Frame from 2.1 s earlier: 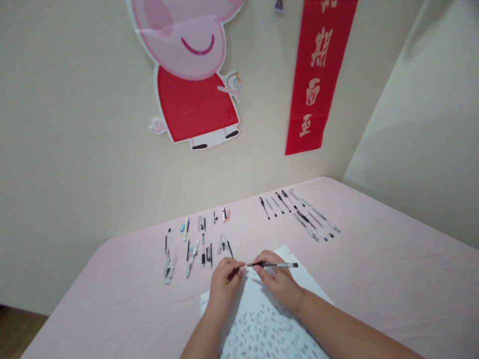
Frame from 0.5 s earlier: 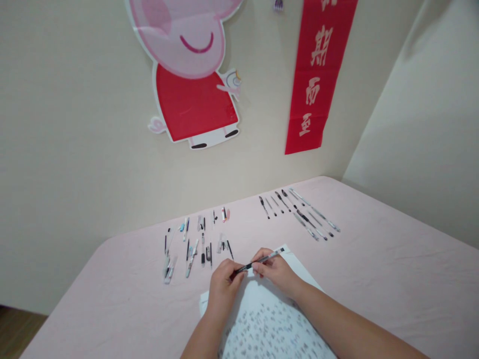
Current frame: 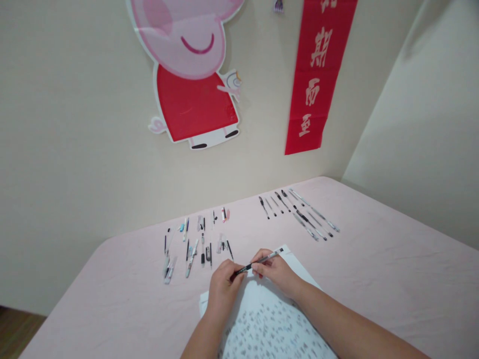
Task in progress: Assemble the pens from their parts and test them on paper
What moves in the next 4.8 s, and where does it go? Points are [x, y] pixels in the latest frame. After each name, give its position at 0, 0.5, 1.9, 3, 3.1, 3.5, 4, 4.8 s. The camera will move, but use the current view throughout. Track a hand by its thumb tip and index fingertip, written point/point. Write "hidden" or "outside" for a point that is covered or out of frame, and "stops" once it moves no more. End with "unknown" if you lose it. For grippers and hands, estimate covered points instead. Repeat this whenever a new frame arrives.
black gel pen with clear barrel: [263, 259] [263, 260] [260, 258] [251, 260] [251, 260] [275, 234] [298, 229] [299, 229]
clear pen cap with black clip: [236, 273] [236, 274] [236, 269] [228, 262] [227, 261] [262, 225] [288, 219] [288, 218]
left hand: [243, 272]/[246, 274] [242, 273]/[246, 274] [240, 270]/[243, 271] [233, 264]/[231, 257] [232, 263]/[228, 253] [236, 262]/[230, 252] [237, 264]/[235, 259] [238, 264]/[236, 260]
right hand: [251, 266]/[254, 265] [251, 267]/[253, 266] [255, 257]/[256, 262] [256, 261]/[253, 262] [256, 262]/[253, 263] [281, 238]/[280, 241] [304, 232]/[303, 234] [303, 232]/[303, 233]

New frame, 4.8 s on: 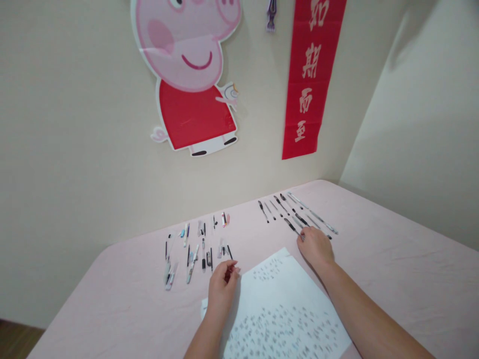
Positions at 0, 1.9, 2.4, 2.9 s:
right hand: [302, 235]/[302, 236] [226, 262]/[222, 244] [231, 268]/[221, 248] [227, 277]/[220, 247]

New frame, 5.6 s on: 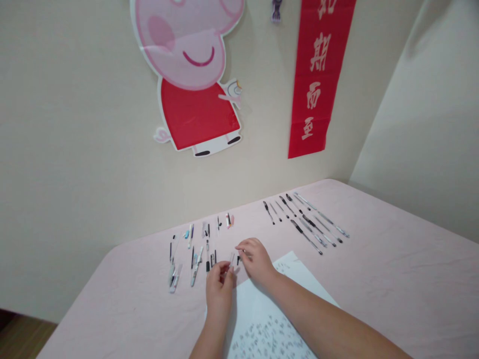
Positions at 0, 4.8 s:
black ink refill: [239, 259] [253, 259]
right hand: [240, 251]/[233, 250] [263, 258]/[259, 258]

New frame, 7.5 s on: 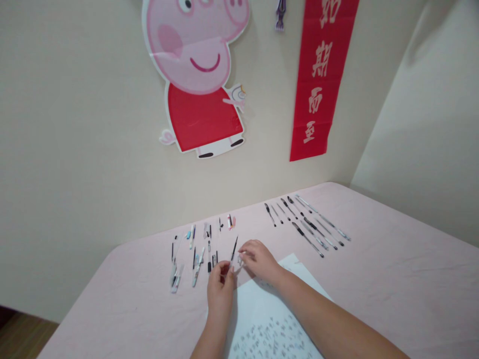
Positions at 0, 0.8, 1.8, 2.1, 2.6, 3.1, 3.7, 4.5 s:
black ink refill: [234, 248] [235, 248] [242, 252] stops
right hand: [240, 254]/[237, 255] [240, 262]/[235, 260] [252, 237]/[253, 235] [251, 237]/[252, 235] [250, 239]/[251, 237] [250, 239]/[251, 237] [248, 241]/[247, 238] [249, 257]/[242, 257]

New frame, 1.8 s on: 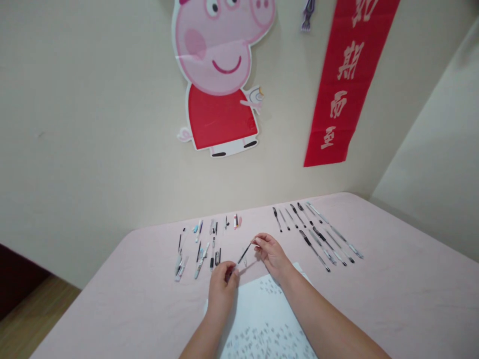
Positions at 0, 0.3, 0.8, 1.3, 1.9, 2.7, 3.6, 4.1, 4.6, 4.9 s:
clear pen barrel with clip: [245, 262] [245, 262] [245, 262] [245, 262] [245, 262] [245, 260] [259, 237] stops
right hand: [256, 239]/[258, 238] [255, 239]/[257, 238] [254, 241]/[255, 239] [254, 242]/[255, 239] [252, 243]/[251, 240] [251, 258]/[245, 257] [264, 233]/[264, 239] [262, 234]/[263, 238] [261, 235]/[261, 236] [260, 236]/[261, 235]

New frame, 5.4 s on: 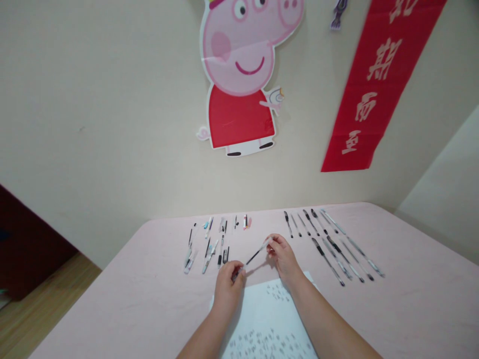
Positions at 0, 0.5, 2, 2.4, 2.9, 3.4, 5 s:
clear pen barrel with clip: [266, 243] [259, 248] [255, 256] stops
right hand: [268, 240]/[268, 240] [259, 246]/[260, 246] [254, 252]/[258, 257] [257, 248]/[254, 250] [257, 248]/[255, 252] [256, 248]/[257, 253] [256, 249]/[250, 250]

